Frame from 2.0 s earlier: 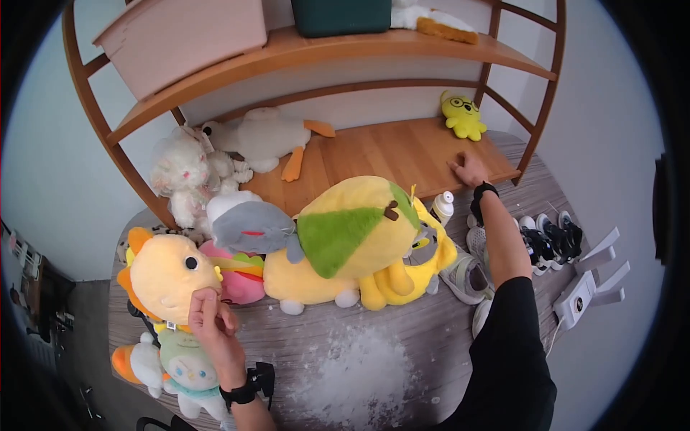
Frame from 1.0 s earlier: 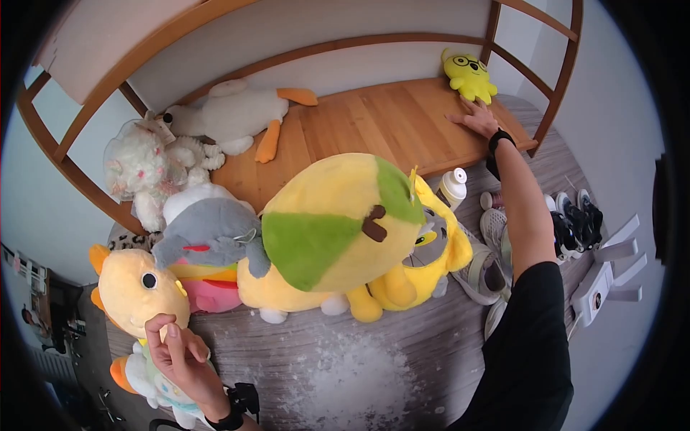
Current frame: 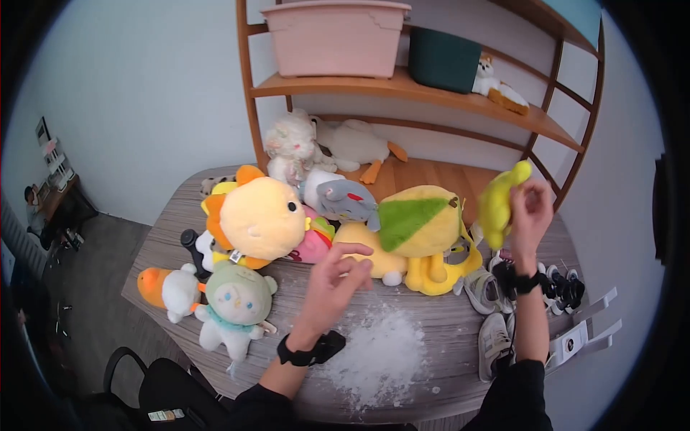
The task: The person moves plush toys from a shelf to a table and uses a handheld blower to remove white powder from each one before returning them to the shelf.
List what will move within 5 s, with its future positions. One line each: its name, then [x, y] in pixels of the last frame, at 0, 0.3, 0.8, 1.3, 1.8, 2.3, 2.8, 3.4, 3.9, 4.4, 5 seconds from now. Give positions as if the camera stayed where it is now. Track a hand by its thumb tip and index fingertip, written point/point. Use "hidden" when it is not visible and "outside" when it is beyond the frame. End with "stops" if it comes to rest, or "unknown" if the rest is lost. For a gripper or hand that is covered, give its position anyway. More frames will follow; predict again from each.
yellow koala plush with glasses: [500, 205] [442, 261] [374, 298] [313, 323] [306, 323] [304, 323] [304, 323] [304, 323] [304, 323] [314, 324] [317, 289]
black and red handheld blower: [192, 246] [192, 246] [192, 246] [192, 246] [192, 246] [192, 246] [191, 242] [155, 225] [386, 302] [363, 301] [372, 283]
green and yellow fruit plush: [418, 221] [418, 221] [418, 221] [414, 261] [417, 226] [427, 231] stops
left hand: [367, 266]/[369, 252] [359, 285]/[362, 256] [339, 322]/[333, 273] [287, 332]/[290, 318] [288, 334]/[270, 312] [187, 257]/[178, 254] [200, 266]/[195, 260] [158, 234]/[153, 235] [357, 346]/[346, 318] [309, 325]/[300, 307] [299, 302]/[294, 280]
right hand: [516, 187]/[522, 187] [420, 332]/[409, 337] [391, 343]/[385, 342] [404, 294]/[430, 251] [416, 249]/[438, 210] [435, 266]/[467, 241] [446, 278]/[462, 259] [426, 299]/[432, 285] [354, 324]/[352, 305] [350, 319]/[352, 304] [354, 304]/[358, 295]

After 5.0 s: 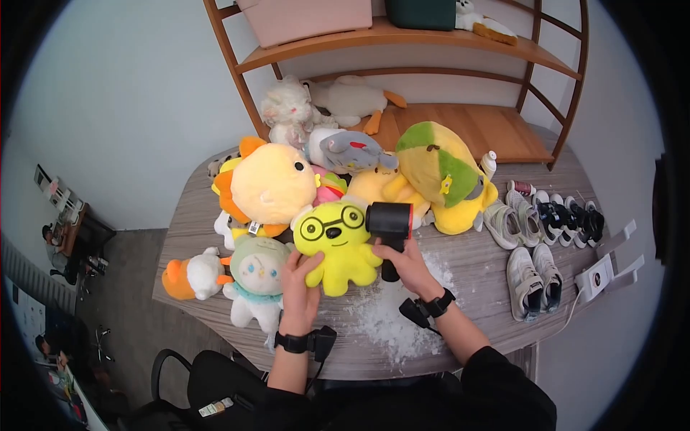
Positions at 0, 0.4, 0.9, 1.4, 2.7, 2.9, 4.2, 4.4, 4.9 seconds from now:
yellow koala plush with glasses: [336, 241] [328, 166] [328, 155] [325, 150] [310, 153] [306, 146] [303, 147] [297, 146] [310, 154]
black and red handheld blower: [390, 226] [413, 165] [407, 157] [390, 163] [386, 156] [358, 174] [370, 174] [374, 177] [397, 162]
left hand: [321, 257]/[314, 237] [336, 189]/[315, 166] [337, 180]/[322, 162] [328, 173]/[324, 156] [299, 186]/[301, 162] [293, 178]/[307, 161] [280, 172]/[294, 154] [270, 173]/[286, 153] [276, 174]/[290, 154]
right hand: [375, 249]/[378, 240] [389, 186]/[395, 164] [414, 183]/[391, 168] [406, 187]/[379, 173] [402, 182]/[387, 168] [379, 199]/[367, 181] [390, 195]/[379, 181] [397, 199]/[380, 182] [419, 181]/[395, 176]

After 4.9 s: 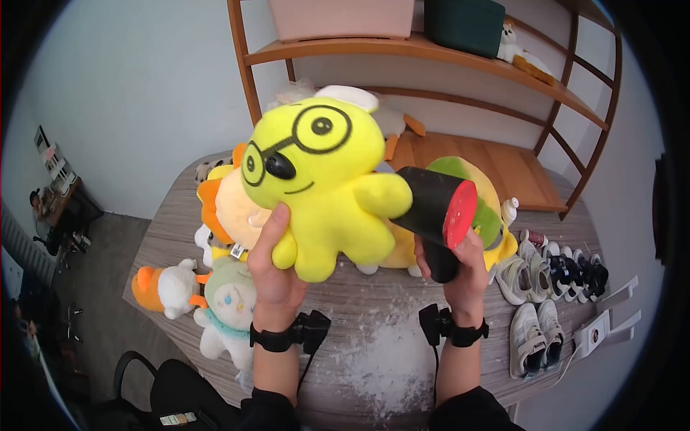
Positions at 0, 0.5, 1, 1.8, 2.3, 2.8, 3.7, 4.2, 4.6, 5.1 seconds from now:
yellow koala plush with glasses: [321, 181] [351, 199] [338, 195] [305, 176] [306, 177] [305, 180] [308, 199] [348, 209] [347, 207] [357, 199]
black and red handheld blower: [436, 211] [402, 260] [366, 282] [405, 230] [395, 253] [371, 271] [442, 208] [442, 216] [441, 225] [417, 283]
left hand: [271, 203]/[294, 177] [344, 227]/[322, 179] [288, 203]/[319, 182] [245, 201]/[280, 167] [246, 204]/[281, 170] [266, 220]/[279, 181] [267, 257]/[269, 218] [338, 244]/[306, 184] [354, 251]/[300, 182] [291, 247]/[288, 187]
right hand: [459, 240]/[425, 226] [430, 278]/[404, 247] [397, 296]/[384, 265] [431, 247]/[407, 236] [428, 263]/[410, 240] [404, 281]/[390, 263] [475, 230]/[437, 222] [467, 250]/[425, 223] [464, 262]/[427, 246] [443, 292]/[428, 261]

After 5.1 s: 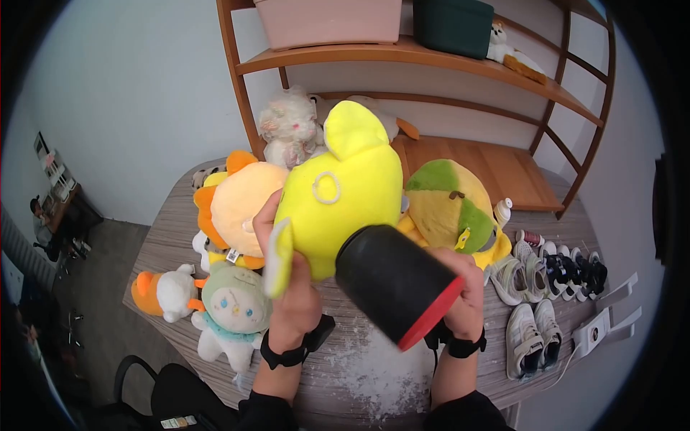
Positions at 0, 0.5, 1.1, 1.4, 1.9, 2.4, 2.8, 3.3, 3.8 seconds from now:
yellow koala plush with glasses: [340, 205] [316, 236] [352, 252] [349, 226] [345, 243] [330, 239] [317, 238] [300, 240] [318, 243]
black and red handheld blower: [399, 286] [433, 269] [445, 285] [401, 279] [447, 227] [393, 305] [387, 315] [401, 302] [428, 256]
left hand: [275, 251]/[275, 194] [248, 241]/[275, 218] [312, 225]/[321, 194] [284, 256]/[326, 208] [294, 255]/[315, 210] [252, 234]/[285, 210] [241, 229]/[286, 198] [237, 256]/[263, 225] [277, 248]/[255, 228]
right hand: [425, 294]/[411, 264] [463, 282]/[440, 259] [462, 286]/[440, 258] [437, 283]/[411, 261] [474, 250]/[445, 236] [432, 299]/[411, 276] [426, 311]/[406, 293] [440, 299]/[420, 286] [463, 264]/[439, 242]

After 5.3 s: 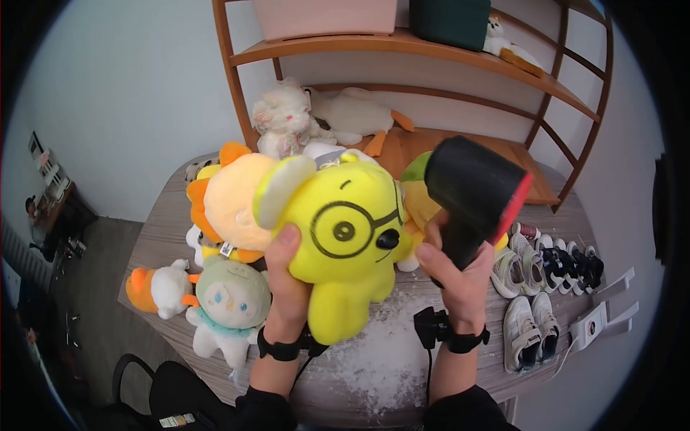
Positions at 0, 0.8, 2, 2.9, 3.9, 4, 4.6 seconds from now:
yellow koala plush with glasses: [343, 242] [354, 242] [349, 249] [341, 222] [331, 219] [333, 220] [329, 226]
black and red handheld blower: [474, 194] [479, 206] [497, 248] [437, 206] [416, 199] [424, 193] [414, 223]
left hand: [283, 223]/[320, 199] [314, 240]/[324, 193] [290, 225]/[329, 198] [310, 231]/[301, 187] [301, 239]/[289, 178] [292, 242]/[293, 177] [331, 267]/[304, 196]
right hand: [416, 254]/[434, 215] [415, 243]/[430, 218] [389, 273]/[425, 245] [455, 248]/[412, 212] [438, 237]/[405, 216] [445, 230]/[408, 210] [447, 263]/[411, 231]

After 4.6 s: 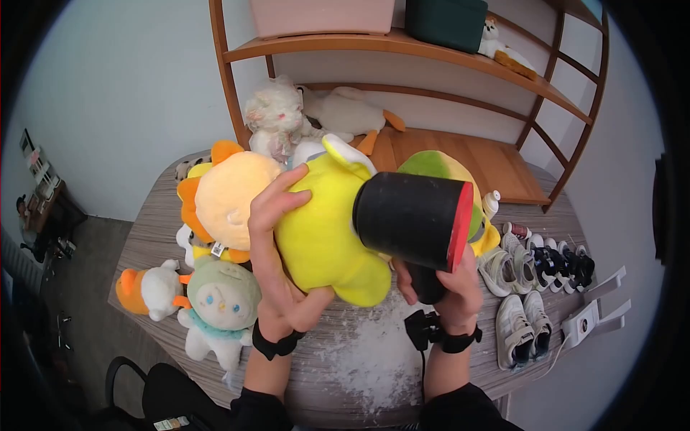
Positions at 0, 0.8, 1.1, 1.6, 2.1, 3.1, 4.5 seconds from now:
yellow koala plush with glasses: [327, 226] [316, 193] [317, 196] [284, 209] [276, 213] [296, 222] [294, 223]
black and red handheld blower: [413, 223] [409, 255] [411, 239] [378, 262] [377, 293] [367, 303] [393, 265]
left hand: [329, 268]/[302, 195] [343, 238]/[291, 220] [342, 236]/[295, 219] [245, 252]/[225, 192] [199, 223]/[243, 178] [212, 218]/[257, 178] [217, 225]/[239, 197]
right hand: [446, 263]/[409, 231] [429, 291]/[419, 250] [420, 285]/[416, 240] [398, 300]/[391, 258] [407, 317]/[392, 278] [403, 319]/[386, 288] [424, 288]/[406, 249]

